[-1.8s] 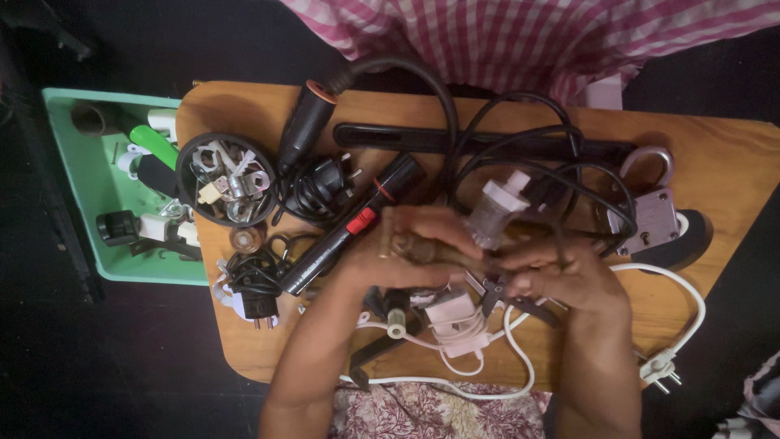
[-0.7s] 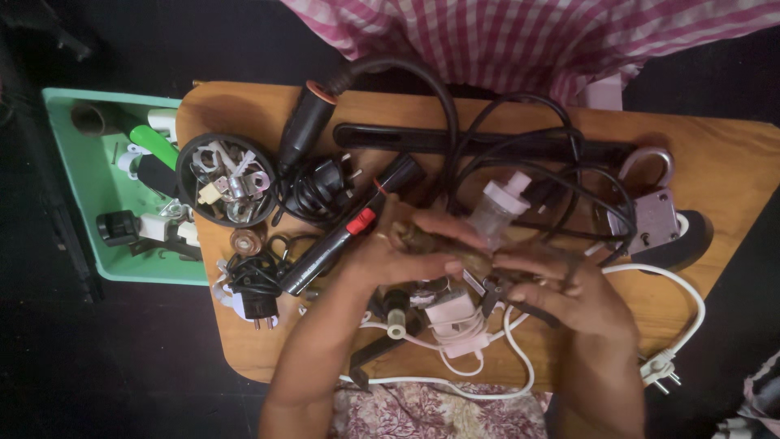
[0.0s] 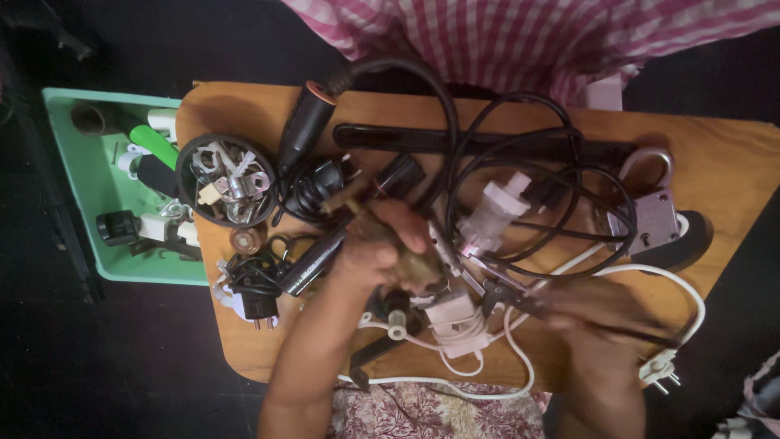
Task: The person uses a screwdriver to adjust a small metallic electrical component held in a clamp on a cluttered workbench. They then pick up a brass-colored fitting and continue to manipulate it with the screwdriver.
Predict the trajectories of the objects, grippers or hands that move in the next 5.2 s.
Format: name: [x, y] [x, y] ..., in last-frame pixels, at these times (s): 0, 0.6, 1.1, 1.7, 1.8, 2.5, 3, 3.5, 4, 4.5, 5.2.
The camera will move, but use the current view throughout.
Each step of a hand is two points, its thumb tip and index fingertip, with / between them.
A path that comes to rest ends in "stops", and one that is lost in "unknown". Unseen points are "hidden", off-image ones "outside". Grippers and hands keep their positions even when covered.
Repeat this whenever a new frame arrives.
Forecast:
brass tap with T-handle: [397, 252] [423, 231] [417, 232] [427, 254] [427, 248] [418, 277] [417, 257] [435, 248] [415, 256] [406, 231] [428, 246]
dark L-shaped metal driver tool: [597, 327] [554, 323] [541, 305] [540, 288] [536, 300] [543, 304] [548, 310] [572, 285] [549, 308] [546, 299] [545, 281]
left hand: [390, 257]/[419, 249] [453, 259]/[452, 225] [441, 259]/[441, 228] [461, 280]/[462, 251] [460, 276]/[461, 249] [442, 302]/[451, 276] [446, 283]/[453, 255] [468, 276]/[472, 247] [440, 300]/[457, 279] [425, 254]/[437, 231] [445, 280]/[461, 250]
right hand: [553, 319]/[555, 301] [517, 282]/[521, 269] [512, 274]/[511, 259] [511, 291]/[503, 268] [513, 288]/[508, 271] [501, 317]/[486, 304] [496, 305]/[497, 289] [533, 289]/[515, 289] [512, 313]/[503, 293] [518, 280]/[522, 264] [508, 279]/[501, 263]

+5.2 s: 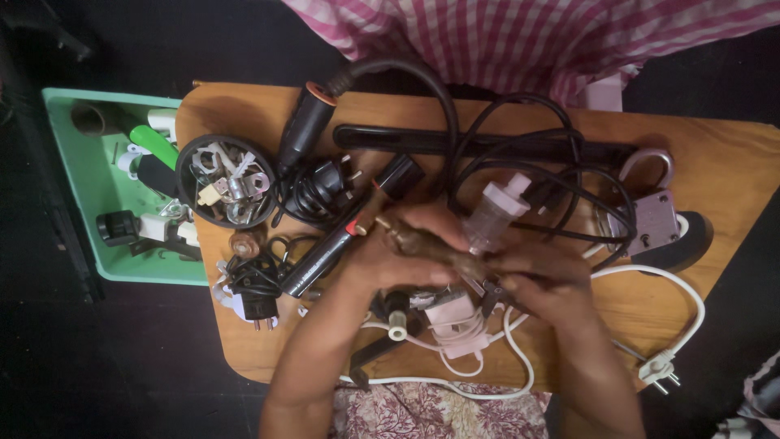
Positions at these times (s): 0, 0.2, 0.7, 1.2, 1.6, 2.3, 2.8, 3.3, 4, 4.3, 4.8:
brass tap with T-handle: [427, 246] [426, 265] [426, 243] [429, 248] [427, 243] [415, 235] [427, 243] [415, 235] [401, 225] [395, 222] [415, 225]
dark L-shaped metal driver tool: [544, 282] [552, 287] [537, 296] [553, 288] [549, 273] [566, 279] [559, 270] [542, 281] [561, 288] [488, 355] [489, 342]
left hand: [444, 281]/[460, 250] [439, 294]/[463, 276] [454, 274]/[476, 242] [451, 274]/[471, 249] [442, 263]/[461, 247] [441, 260]/[451, 230] [457, 271]/[467, 233] [439, 264]/[450, 225] [394, 249]/[424, 197] [360, 250]/[382, 194] [390, 252]/[401, 220]
right hand: [507, 280]/[500, 264] [507, 293]/[499, 283] [507, 278]/[504, 261] [518, 294]/[514, 276] [517, 285]/[509, 267] [519, 279]/[517, 258] [522, 268]/[520, 252] [513, 281]/[505, 256] [520, 284]/[517, 260] [467, 293]/[460, 283] [479, 280]/[479, 265]

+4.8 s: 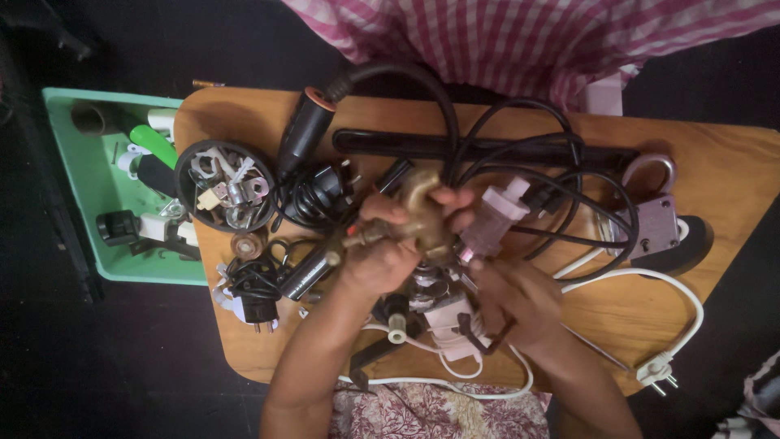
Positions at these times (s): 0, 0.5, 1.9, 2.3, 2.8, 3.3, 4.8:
brass tap with T-handle: [416, 224] [446, 234] [449, 230] [447, 229] [454, 236] [459, 244] [427, 236]
dark L-shaped metal driver tool: [490, 341] [542, 278] [489, 310] [497, 320] [497, 314] [555, 286] [547, 282]
left hand: [390, 252]/[401, 219] [466, 281]/[463, 263] [482, 262]/[465, 241] [479, 269]/[458, 246] [490, 270]/[471, 250] [488, 278]/[472, 258] [448, 268]/[444, 228]
right hand: [480, 279]/[480, 264] [493, 277]/[478, 266] [487, 315]/[497, 285] [503, 282]/[512, 264] [499, 304]/[505, 278] [510, 273]/[511, 267] [528, 284]/[525, 268]

